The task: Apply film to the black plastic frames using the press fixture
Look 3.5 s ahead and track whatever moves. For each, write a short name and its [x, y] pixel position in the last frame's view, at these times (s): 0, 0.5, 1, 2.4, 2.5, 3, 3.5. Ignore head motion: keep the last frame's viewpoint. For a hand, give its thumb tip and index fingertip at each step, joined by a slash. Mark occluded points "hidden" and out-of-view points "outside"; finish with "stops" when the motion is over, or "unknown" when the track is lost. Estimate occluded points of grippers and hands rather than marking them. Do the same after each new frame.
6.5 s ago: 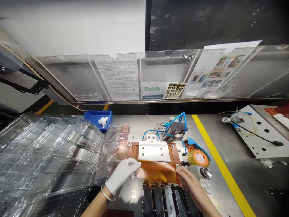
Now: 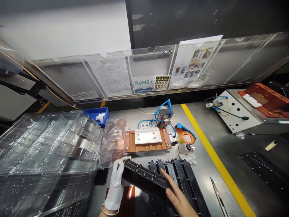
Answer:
black plastic frame with glossy panel: [145, 179] [142, 192] [141, 211] [140, 216] outside outside outside
left hand: [122, 164]/[125, 158] [112, 168]/[126, 164] [135, 170]/[137, 172] unknown
right hand: [166, 189]/[161, 171] [169, 200]/[158, 181] [140, 191]/[135, 185] [133, 208]/[133, 201] [134, 205]/[134, 198] [139, 207]/[136, 202] [132, 208]/[136, 198]

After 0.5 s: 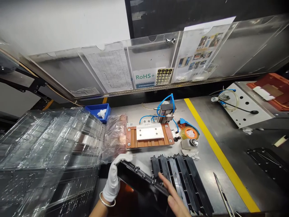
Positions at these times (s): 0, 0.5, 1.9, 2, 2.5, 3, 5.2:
black plastic frame with glossy panel: [144, 187] [140, 203] [136, 204] [136, 205] [135, 204] [135, 205] hidden
left hand: [113, 163]/[128, 160] [137, 166]/[139, 167] unknown
right hand: [170, 195]/[160, 175] [142, 186]/[137, 180] [135, 202]/[135, 195] [136, 199]/[135, 192] [140, 201]/[137, 196] [134, 201]/[138, 191] [174, 187]/[171, 196]

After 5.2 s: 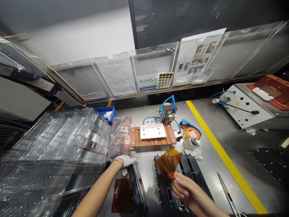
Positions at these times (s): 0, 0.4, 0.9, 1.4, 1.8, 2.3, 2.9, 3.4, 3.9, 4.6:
amber film sheet: [169, 162] [164, 165] [160, 174] [157, 149] [153, 149] [155, 144] [153, 132] stops
right hand: [175, 175]/[173, 184] [173, 178]/[163, 177] [168, 177]/[159, 181] [179, 139]/[176, 140] [176, 134]/[176, 131] [174, 138]/[166, 144] [164, 129]/[168, 135] [162, 127]/[166, 132] stops

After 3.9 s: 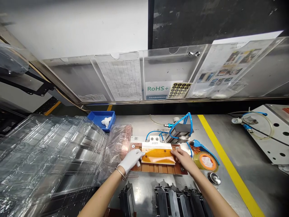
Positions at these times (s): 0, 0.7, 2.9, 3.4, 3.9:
black plastic frame with glossy panel: [127, 204] [127, 204] [152, 183] [158, 166] [159, 157]
left hand: [146, 151]/[142, 158] [145, 151]/[141, 158] [153, 200]/[154, 187] [159, 177]/[159, 175] [162, 176]/[161, 168]

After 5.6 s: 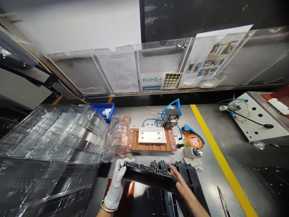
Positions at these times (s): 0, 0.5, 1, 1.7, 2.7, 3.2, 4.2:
black plastic frame with glossy panel: [150, 178] [154, 176] [150, 179] [150, 183] [144, 191] [140, 195] [134, 183]
left hand: [124, 166]/[127, 163] [135, 180]/[138, 172] [146, 187]/[151, 182] [126, 179]/[130, 184] [134, 190]/[142, 188] [131, 198]/[137, 204] [146, 198]/[154, 209]
right hand: [176, 180]/[168, 166] [173, 184]/[167, 172] [165, 184]/[161, 174] [170, 186]/[165, 175] [165, 194]/[161, 179] [164, 197]/[158, 186] [158, 189]/[153, 183]

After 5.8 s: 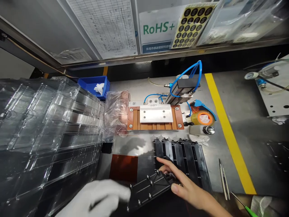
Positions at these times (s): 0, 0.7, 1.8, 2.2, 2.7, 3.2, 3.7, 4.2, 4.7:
black plastic frame with glossy panel: [150, 190] [134, 187] [139, 191] [140, 190] [139, 191] [140, 189] [140, 191] [135, 190] [129, 196]
right hand: [172, 186]/[157, 160] [155, 162]/[149, 155] [146, 162]/[143, 163] [148, 161]/[145, 163] [147, 162]/[143, 161] [148, 161]/[144, 162] [149, 161]/[144, 164] [139, 170]/[137, 163] [131, 179]/[131, 183]

